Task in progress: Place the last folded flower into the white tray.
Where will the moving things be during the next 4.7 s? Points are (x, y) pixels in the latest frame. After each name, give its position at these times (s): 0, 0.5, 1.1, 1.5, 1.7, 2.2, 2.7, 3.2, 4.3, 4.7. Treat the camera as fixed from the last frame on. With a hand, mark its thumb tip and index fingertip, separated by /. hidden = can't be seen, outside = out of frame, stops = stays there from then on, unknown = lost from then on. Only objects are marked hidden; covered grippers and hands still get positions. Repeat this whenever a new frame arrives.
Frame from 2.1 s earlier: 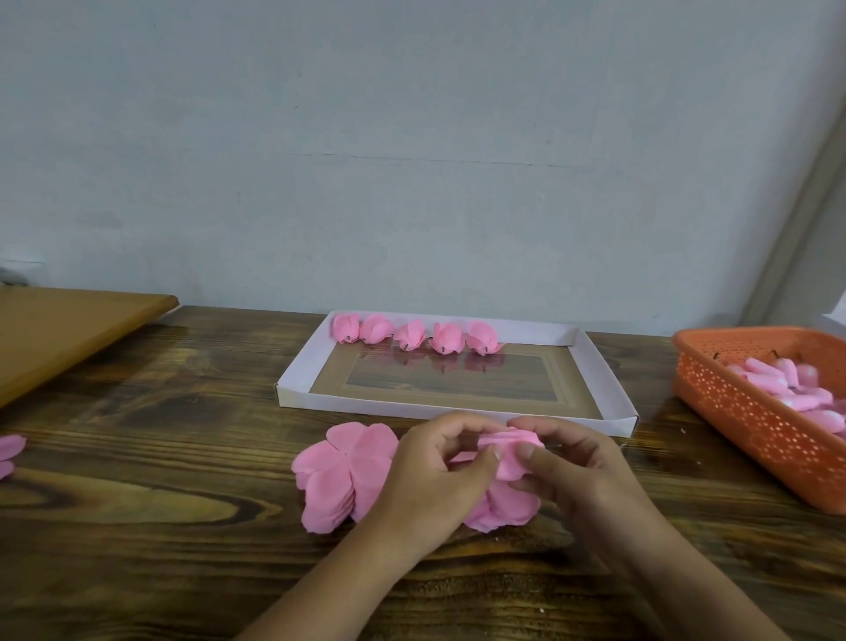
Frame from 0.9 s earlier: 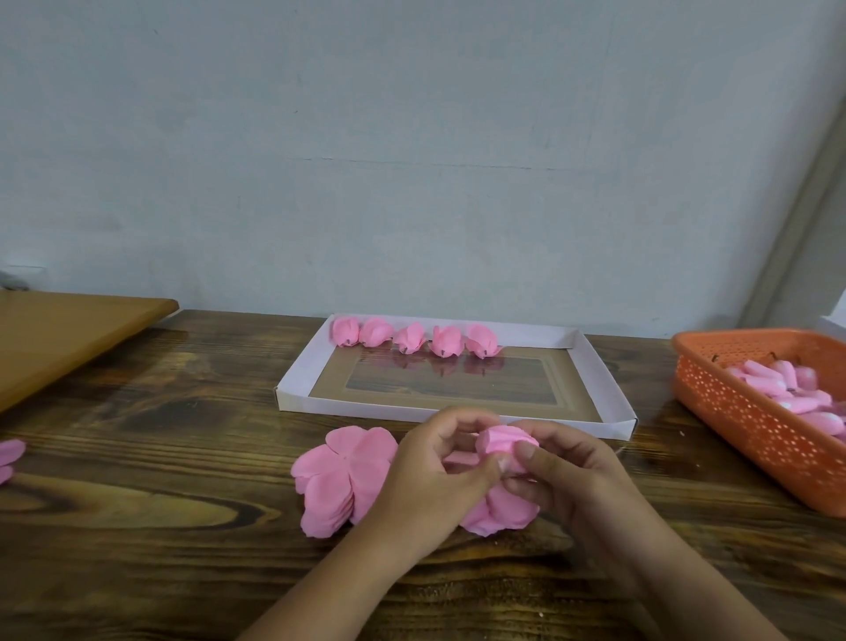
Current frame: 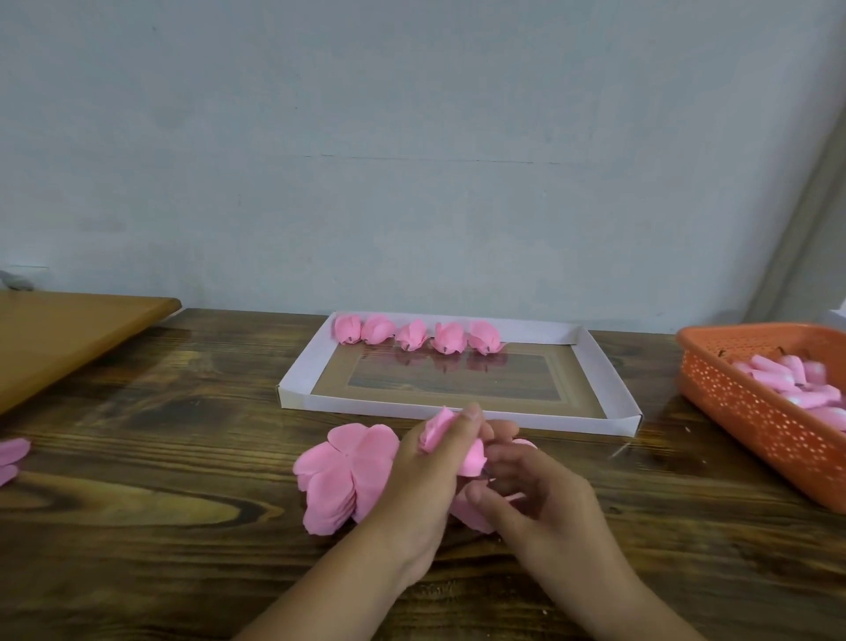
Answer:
pink folded rose: (456, 443) (462, 473) (463, 478) (461, 485) (471, 492) (484, 514) (485, 525) (484, 531) (566, 404) (567, 405)
left hand: (481, 404)/(499, 441) (492, 411)/(480, 478) (491, 399)/(480, 469) (471, 400)/(458, 474) (480, 403)/(473, 489) (516, 420)/(514, 516) (515, 427)/(517, 522) (525, 427)/(508, 525) (471, 453)/(479, 441) (464, 452)/(470, 472)
right hand: (464, 496)/(461, 464) (473, 499)/(471, 547) (475, 507)/(477, 539) (453, 510)/(449, 545) (478, 503)/(452, 481) (472, 526)/(476, 510) (482, 524)/(487, 523) (485, 523)/(499, 526) (566, 421)/(549, 397) (563, 421)/(545, 394)

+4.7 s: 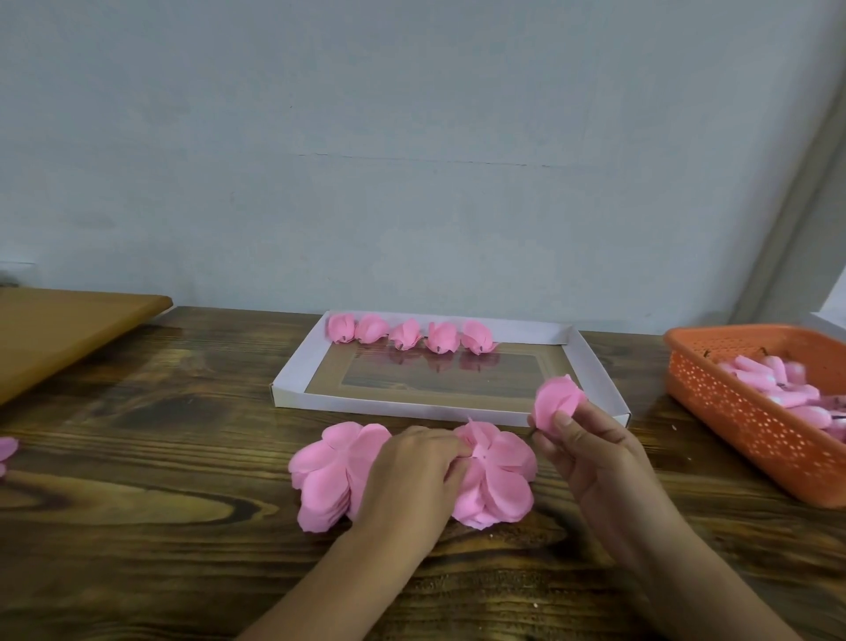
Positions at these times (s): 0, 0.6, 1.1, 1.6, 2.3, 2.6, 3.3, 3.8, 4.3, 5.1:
pink folded rose: (558, 403) (534, 413) (527, 417) (543, 405) (534, 416) (544, 409) (561, 401) (548, 407) (552, 403) (523, 420)
pink five-petal sheet: (485, 463) (485, 463) (478, 460) (461, 442) (477, 445) (487, 436) (497, 433) (484, 441) (478, 445) (499, 456)
left hand: (457, 450)/(463, 469) (482, 438)/(489, 434) (488, 435)/(490, 430) (470, 407)/(476, 413) (477, 415)/(482, 410) (480, 431)/(474, 404) (476, 400)/(502, 430) (489, 435)/(486, 407) (471, 433)/(468, 408) (482, 440)/(490, 413)
right hand: (554, 418)/(537, 392) (531, 426)/(504, 404) (524, 433)/(493, 411) (542, 420)/(510, 400) (531, 429)/(511, 401) (541, 422)/(522, 394) (566, 420)/(533, 393) (549, 428)/(517, 399) (547, 429)/(530, 396) (519, 436)/(507, 402)

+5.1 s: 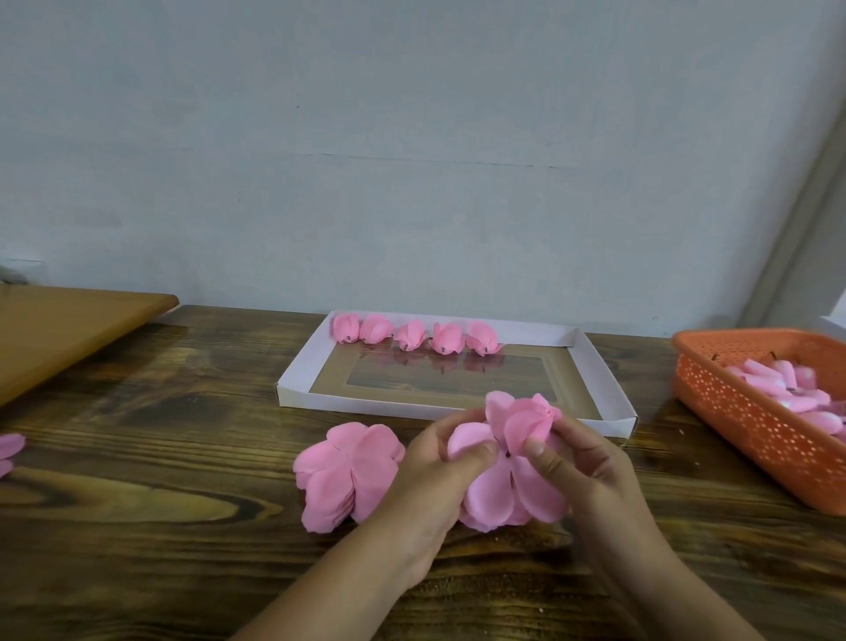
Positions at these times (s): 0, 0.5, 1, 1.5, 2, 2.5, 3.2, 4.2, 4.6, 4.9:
pink folded rose: (530, 423) (518, 438) (531, 426) (519, 435) (512, 442) (509, 442) (513, 440) (498, 442) stops
pink five-petal sheet: (505, 459) (500, 473) (503, 466) (493, 465) (492, 472) (499, 471) (503, 475) stops
left hand: (488, 443)/(496, 415) (486, 426)/(508, 419) (498, 430)/(499, 404) (470, 422)/(484, 427) (468, 416)/(499, 427) (466, 409)/(509, 429) (490, 433)/(519, 431) (509, 437)/(526, 435) (507, 428)/(530, 429) (511, 427)/(531, 431)
right hand: (526, 439)/(514, 405) (516, 454)/(494, 427) (526, 447)/(510, 423) (516, 451)/(502, 420) (502, 455)/(495, 425) (507, 462)/(496, 432) (507, 457)/(491, 435) (493, 475)/(483, 424) (517, 455)/(497, 419) (542, 430)/(496, 418)

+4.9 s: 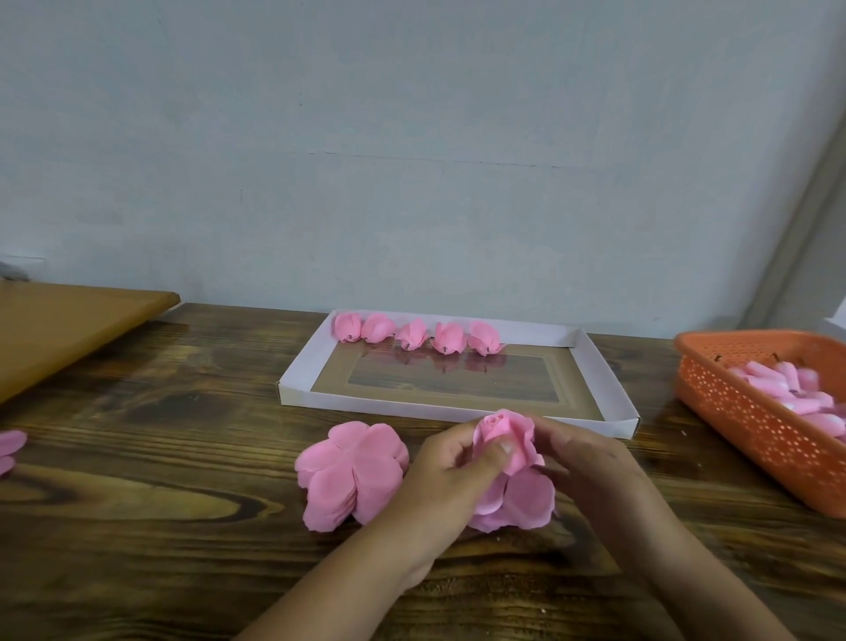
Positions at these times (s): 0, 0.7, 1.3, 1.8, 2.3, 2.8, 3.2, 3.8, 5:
pink folded rose: (505, 439) (513, 445) (527, 431) (520, 432) (514, 436) (508, 439) (488, 434) (503, 442) (479, 419)
pink five-petal sheet: (512, 476) (516, 485) (523, 466) (527, 470) (516, 482) (509, 480) (497, 458) (507, 463) (503, 444)
left hand: (514, 427)/(534, 431) (512, 431)/(538, 441) (536, 492)/(547, 431) (519, 450)/(529, 433) (519, 446)/(530, 417) (513, 437)/(530, 433) (492, 421)/(517, 432) (509, 430)/(529, 435) (491, 429)/(511, 422)
right hand: (545, 430)/(498, 418) (513, 456)/(498, 420) (530, 445)/(509, 414) (530, 443)/(504, 413) (512, 458)/(504, 418) (508, 458)/(496, 438) (514, 474)/(510, 416) (518, 456)/(514, 464) (521, 455)/(524, 429)

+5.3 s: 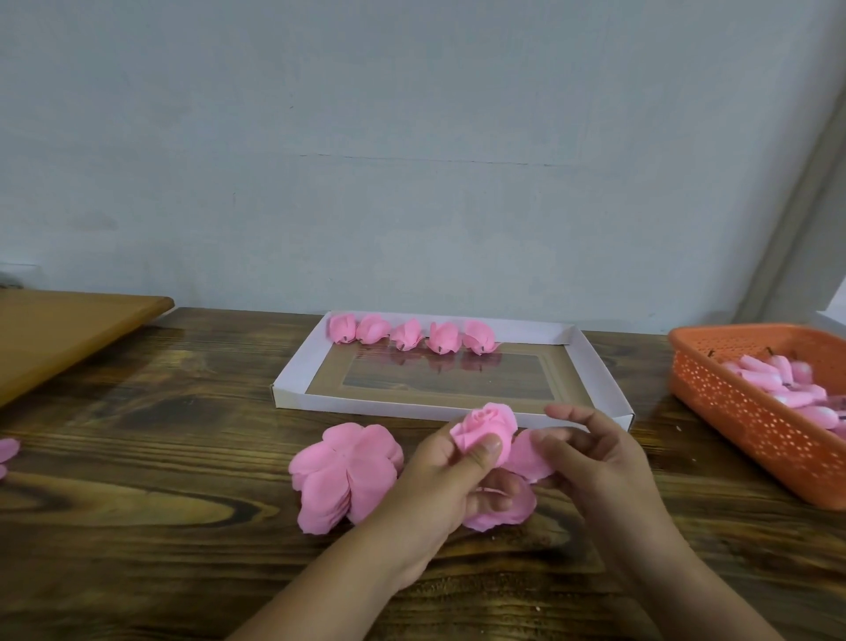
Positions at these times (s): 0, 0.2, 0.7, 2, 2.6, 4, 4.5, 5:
pink folded rose: (485, 432) (498, 444) (500, 450) (502, 447) (495, 445) (455, 448) (456, 477) (457, 482)
pink five-petal sheet: (506, 449) (512, 459) (510, 466) (509, 464) (501, 463) (461, 459) (457, 484) (458, 487)
left hand: (497, 442)/(507, 430) (510, 451)/(519, 436) (521, 446)/(536, 437) (513, 445)/(525, 440) (518, 441)/(525, 437) (484, 407)/(504, 444) (492, 399)/(480, 465) (489, 407)/(475, 467)
right hand: (533, 437)/(539, 413) (529, 437)/(542, 413) (540, 438)/(535, 415) (523, 453)/(524, 429) (507, 455)/(506, 441) (476, 488)/(478, 512) (459, 513)/(464, 538) (456, 506)/(461, 546)

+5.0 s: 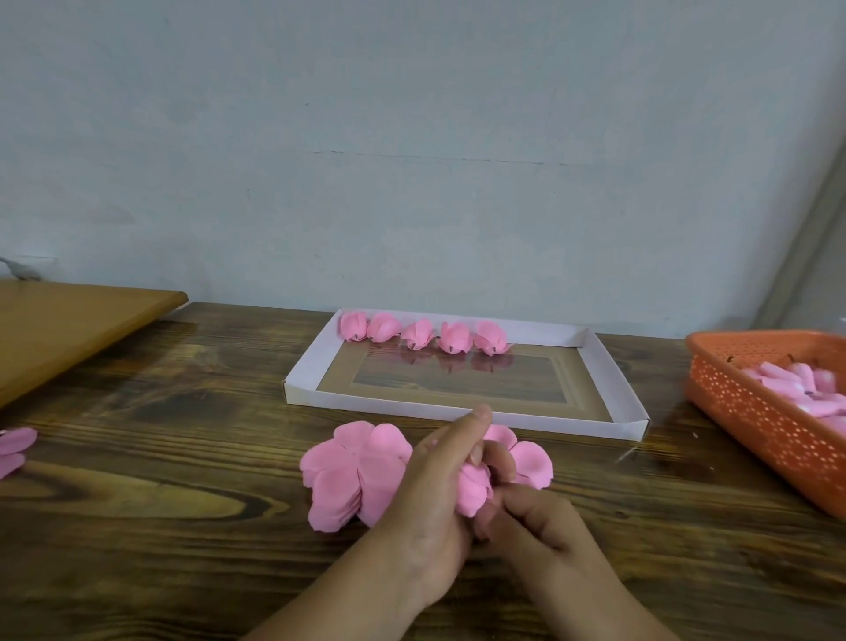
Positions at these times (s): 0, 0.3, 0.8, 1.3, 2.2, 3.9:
left hand: (505, 408)/(489, 470) (495, 404)/(492, 465) (481, 407)/(495, 458) (489, 398)/(469, 467) (477, 400)/(486, 473) unknown
right hand: (469, 508)/(474, 549) (469, 511)/(478, 536) (479, 510)/(475, 543) (470, 519)/(470, 529) (481, 510)/(478, 479) unknown

